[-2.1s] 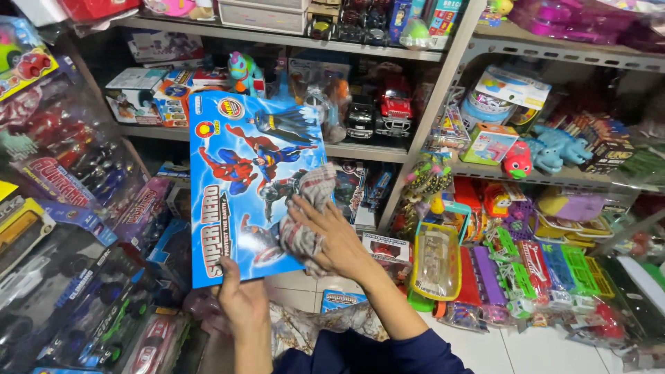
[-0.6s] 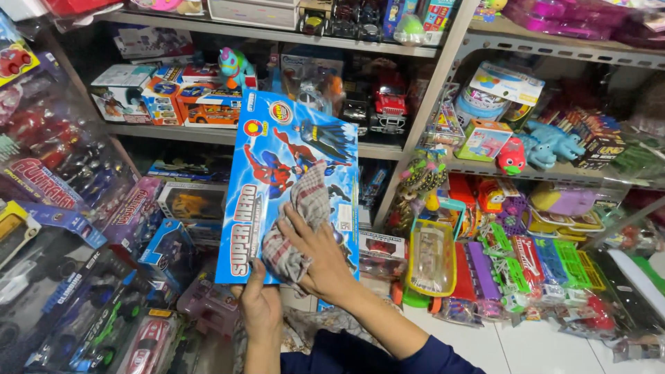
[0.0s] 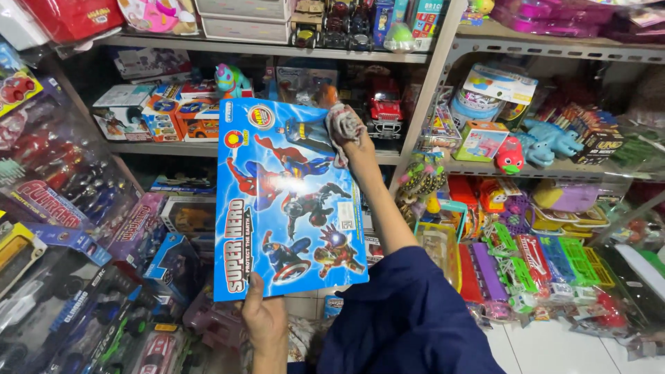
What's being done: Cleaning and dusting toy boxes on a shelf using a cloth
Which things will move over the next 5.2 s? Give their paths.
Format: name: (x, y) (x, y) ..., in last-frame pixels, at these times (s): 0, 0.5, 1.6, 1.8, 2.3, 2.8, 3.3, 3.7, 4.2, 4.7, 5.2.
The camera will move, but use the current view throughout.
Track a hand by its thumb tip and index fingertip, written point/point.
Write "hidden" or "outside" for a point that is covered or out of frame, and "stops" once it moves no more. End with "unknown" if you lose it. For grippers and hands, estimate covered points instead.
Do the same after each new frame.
blue Super Hero action figure box: (289, 197) (278, 192) (321, 219) (323, 222) (317, 195) (309, 212) (291, 228) (296, 230) (269, 223) (277, 208) (274, 177)
checkered dusting cloth: (344, 127) (343, 165) (309, 134) (324, 106) (290, 188) (317, 155) (341, 126) (334, 127) (359, 158) (399, 151) (353, 189)
left hand: (259, 278)/(240, 252) (253, 278)/(227, 251) (308, 294)/(294, 264) (311, 296)/(299, 269) (299, 291)/(282, 258) (282, 295)/(264, 272) (219, 292)/(207, 283) (229, 286)/(222, 275) (195, 291)/(189, 280) (213, 297)/(193, 287) (245, 284)/(234, 264)
right hand: (338, 144)/(340, 124) (336, 188)/(334, 173) (304, 156)/(290, 139) (321, 142)/(307, 111) (267, 237)/(247, 222) (343, 102)/(336, 107) (330, 131)/(331, 122) (328, 124)/(329, 113) (352, 156)/(354, 150) (402, 164)/(396, 157) (336, 210)/(332, 201)

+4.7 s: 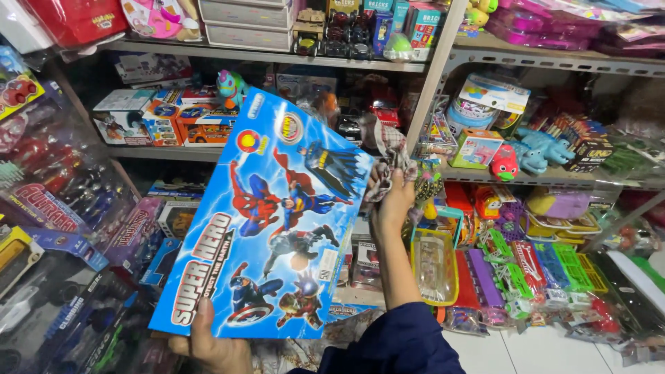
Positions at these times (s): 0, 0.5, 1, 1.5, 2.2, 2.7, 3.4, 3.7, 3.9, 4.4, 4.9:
blue Super Hero action figure box: (270, 218) (267, 187) (304, 198) (300, 187) (317, 181) (286, 193) (301, 182) (291, 190) (292, 197) (269, 197) (288, 190)
checkered dusting cloth: (389, 161) (345, 199) (325, 295) (323, 262) (318, 210) (376, 132) (291, 185) (369, 121) (359, 120) (359, 151) (340, 205)
left hand: (205, 309)/(184, 299) (239, 294)/(227, 274) (231, 189)/(210, 159) (221, 209)/(226, 217) (262, 236)/(264, 230) (246, 253)/(249, 244) (254, 247)/(258, 240) (253, 254)/(255, 247) (247, 255)/(251, 248) (216, 239)/(217, 249) (248, 246)/(256, 246)
right hand: (391, 174)/(385, 167) (328, 219)/(324, 211) (352, 233)/(345, 216) (386, 214)/(378, 217) (280, 253)/(275, 219) (345, 155)/(362, 132) (278, 225)/(271, 196) (340, 143)/(351, 121) (361, 136)/(365, 124) (365, 162)/(362, 153) (325, 236)/(338, 208)

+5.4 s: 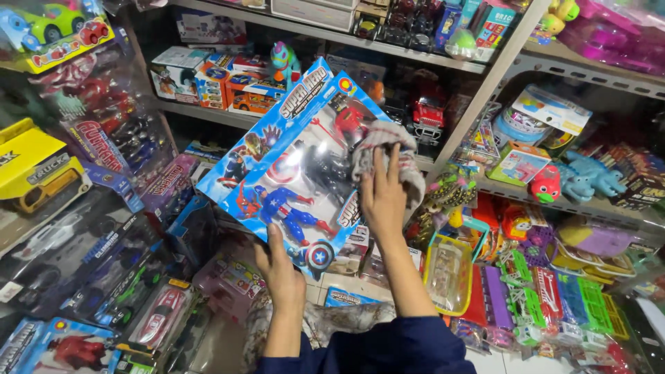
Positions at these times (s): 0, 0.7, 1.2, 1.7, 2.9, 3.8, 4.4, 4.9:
blue Super Hero action figure box: (301, 168) (325, 174) (337, 181) (329, 182) (327, 193) (328, 200) (305, 181) (299, 189)
checkered dusting cloth: (388, 158) (353, 160) (330, 182) (322, 223) (389, 205) (372, 169) (321, 208) (383, 177)
left hand: (270, 230)/(275, 221) (280, 235)/(280, 224) (277, 236)/(282, 228) (268, 233)/(276, 227) (256, 236)/(265, 227) (260, 239)/(270, 232) (243, 236)/(258, 232) (244, 239)/(260, 232)
right hand: (362, 180)/(372, 154) (324, 191)/(324, 165) (297, 220)/(293, 189) (306, 265)/(294, 233) (353, 228)/(352, 189) (351, 207)/(344, 166) (313, 264)/(304, 234) (348, 219)/(360, 189)

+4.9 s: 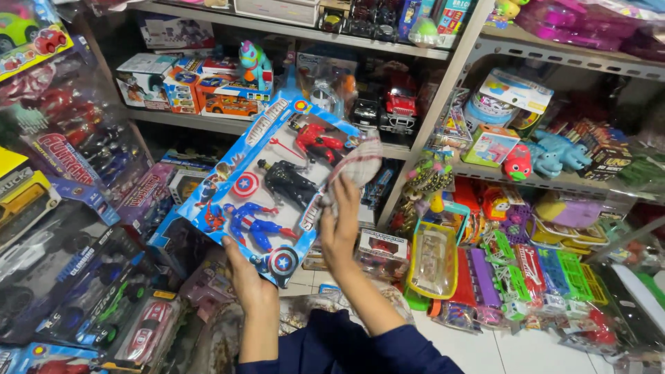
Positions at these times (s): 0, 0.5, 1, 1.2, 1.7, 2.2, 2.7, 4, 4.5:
blue Super Hero action figure box: (275, 187) (265, 171) (317, 199) (329, 202) (340, 208) (351, 213) (355, 212) (338, 230) (329, 233)
checkered dusting cloth: (355, 166) (358, 169) (409, 177) (422, 200) (431, 220) (438, 245) (441, 252) (434, 234) (441, 233)
left hand: (222, 242)/(239, 233) (209, 240)/(221, 229) (257, 205)/(240, 215) (263, 206)/(253, 205) (259, 204)/(251, 185) (269, 199)/(265, 178) (283, 182)/(283, 178) (265, 199)/(267, 200) (256, 206)/(260, 210)
right hand: (325, 211)/(333, 181) (322, 211)/(328, 182) (393, 182)/(397, 163) (408, 194)/(410, 178) (421, 210)/(419, 209) (418, 250)/(419, 238) (418, 257)/(423, 247) (427, 213)/(422, 225) (424, 226)/(425, 215)

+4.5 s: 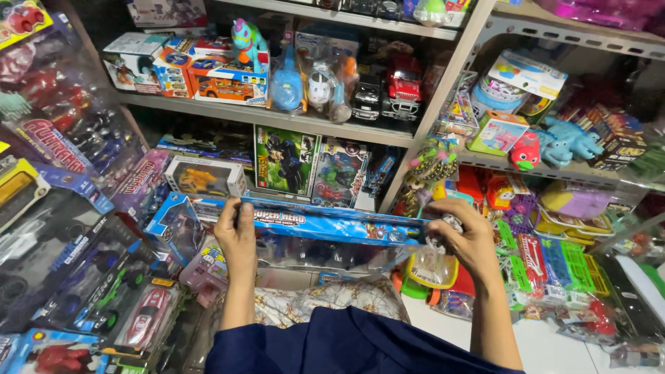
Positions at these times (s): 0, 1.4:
blue Super Hero action figure box: (327, 231) (336, 257)
checkered dusting cloth: (444, 231) (345, 225)
left hand: (250, 203)/(254, 206) (278, 216)/(277, 217)
right hand: (426, 224)/(427, 211) (322, 218)/(318, 214)

